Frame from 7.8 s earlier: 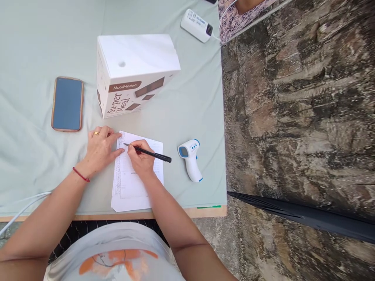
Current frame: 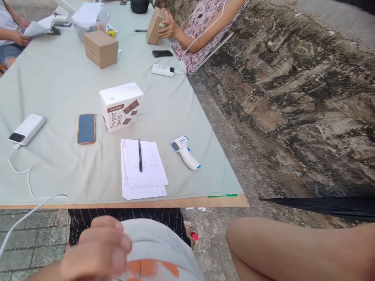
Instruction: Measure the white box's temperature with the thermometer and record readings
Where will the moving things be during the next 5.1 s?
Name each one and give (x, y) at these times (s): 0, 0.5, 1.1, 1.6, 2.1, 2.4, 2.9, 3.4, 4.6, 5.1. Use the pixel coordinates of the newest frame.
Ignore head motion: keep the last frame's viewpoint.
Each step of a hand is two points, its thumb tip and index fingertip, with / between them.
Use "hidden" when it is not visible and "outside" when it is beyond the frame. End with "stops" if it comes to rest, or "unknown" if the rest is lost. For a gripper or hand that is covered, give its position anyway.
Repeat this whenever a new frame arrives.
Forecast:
white Super Meal box: (121, 106) (121, 106) (121, 110) (123, 111) (124, 110) (123, 109) (123, 107) (123, 106) hidden (128, 106)
white and blue infrared thermometer: (185, 152) (185, 152) (153, 130) (134, 131) (135, 132) (134, 133) (139, 129) (154, 133) (165, 141) (169, 137)

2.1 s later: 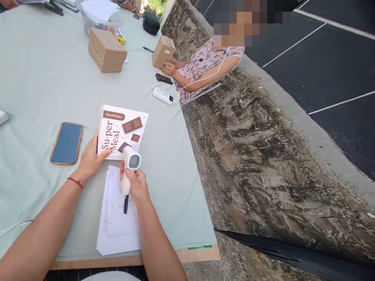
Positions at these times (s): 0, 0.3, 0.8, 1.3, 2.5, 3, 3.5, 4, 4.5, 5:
white Super Meal box: (122, 133) (122, 133) (123, 132) (123, 132) hidden (130, 133) stops
white and blue infrared thermometer: (129, 165) (128, 165) (138, 168) (156, 180) (159, 180) (163, 173) (165, 184) stops
black pen: (126, 200) (126, 200) (126, 200) (126, 200) (126, 200) (126, 200) (141, 188) (149, 190) (144, 179) (150, 183)
stack of white paper sheets: (120, 211) (120, 211) (120, 211) (120, 211) (120, 211) (120, 211) (120, 211) (126, 207) (130, 202) (132, 197)
right hand: (123, 168)/(121, 167) (122, 168)/(120, 166) (130, 174)/(128, 170) (146, 187)/(143, 181) (153, 188)/(157, 177) (150, 182)/(153, 178) (142, 181)/(136, 173) (144, 178)/(143, 177) (142, 172)/(139, 170) (145, 170)/(143, 160)

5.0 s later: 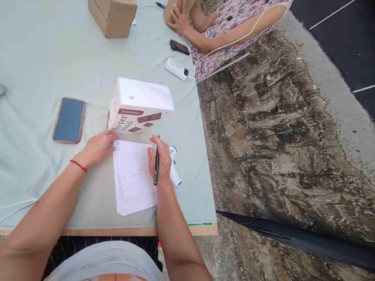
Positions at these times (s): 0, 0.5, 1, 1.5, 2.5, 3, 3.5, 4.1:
black pen: (157, 161) (151, 159) (150, 159) (144, 159) stops
left hand: (111, 147)/(116, 142) (115, 144)/(120, 141) (119, 154)/(123, 144) stops
right hand: (150, 149)/(149, 139) (129, 151)/(126, 150) (131, 151)/(129, 152) (126, 153)/(125, 154) stops

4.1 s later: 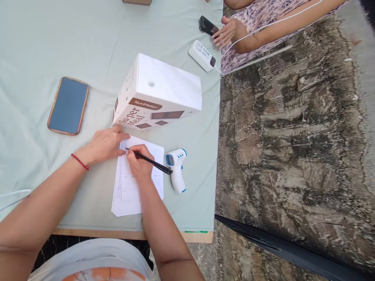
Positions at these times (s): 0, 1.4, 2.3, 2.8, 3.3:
black pen: (150, 161) (152, 161) (157, 159) (151, 157) (124, 166)
stack of white paper sheets: (136, 176) (136, 176) (136, 176) (126, 174) (127, 175)
left hand: (121, 151)/(127, 140) (122, 151)/(128, 139) (119, 149)/(127, 139) (115, 146)/(120, 133) (104, 127)/(105, 120)
right hand: (131, 151)/(129, 153) (133, 151)/(131, 153) (155, 151)/(151, 148) (149, 147)/(148, 140) (153, 156)/(157, 140)

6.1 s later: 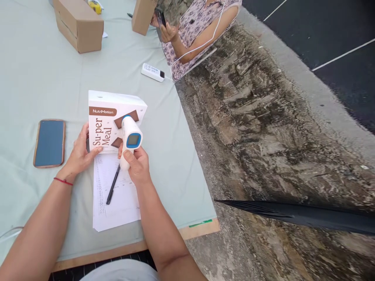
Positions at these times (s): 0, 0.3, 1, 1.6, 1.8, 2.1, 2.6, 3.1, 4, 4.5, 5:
white Super Meal box: (115, 122) (105, 117) (104, 113) (108, 116) stops
white and blue infrared thermometer: (129, 139) (133, 142) (150, 150) (149, 156) stops
black pen: (114, 183) (114, 183) (114, 183) (108, 176) (107, 174) (105, 174) (123, 165) (126, 172) (120, 172) stops
left hand: (105, 147)/(96, 121) (102, 143)/(86, 117) (91, 141)/(80, 144) (97, 156)/(102, 156) (98, 161)/(102, 157) (96, 162)/(101, 159) (97, 164)/(101, 159) (98, 165)/(101, 159) (98, 169)/(102, 157) stops
right hand: (123, 151)/(122, 149) (124, 155)/(124, 150) (145, 155)/(153, 148) (126, 171)/(119, 172) (126, 174)/(121, 174) (122, 175)/(119, 177) (125, 179)/(127, 178) (110, 169)/(112, 168) (107, 169)/(107, 171) stops

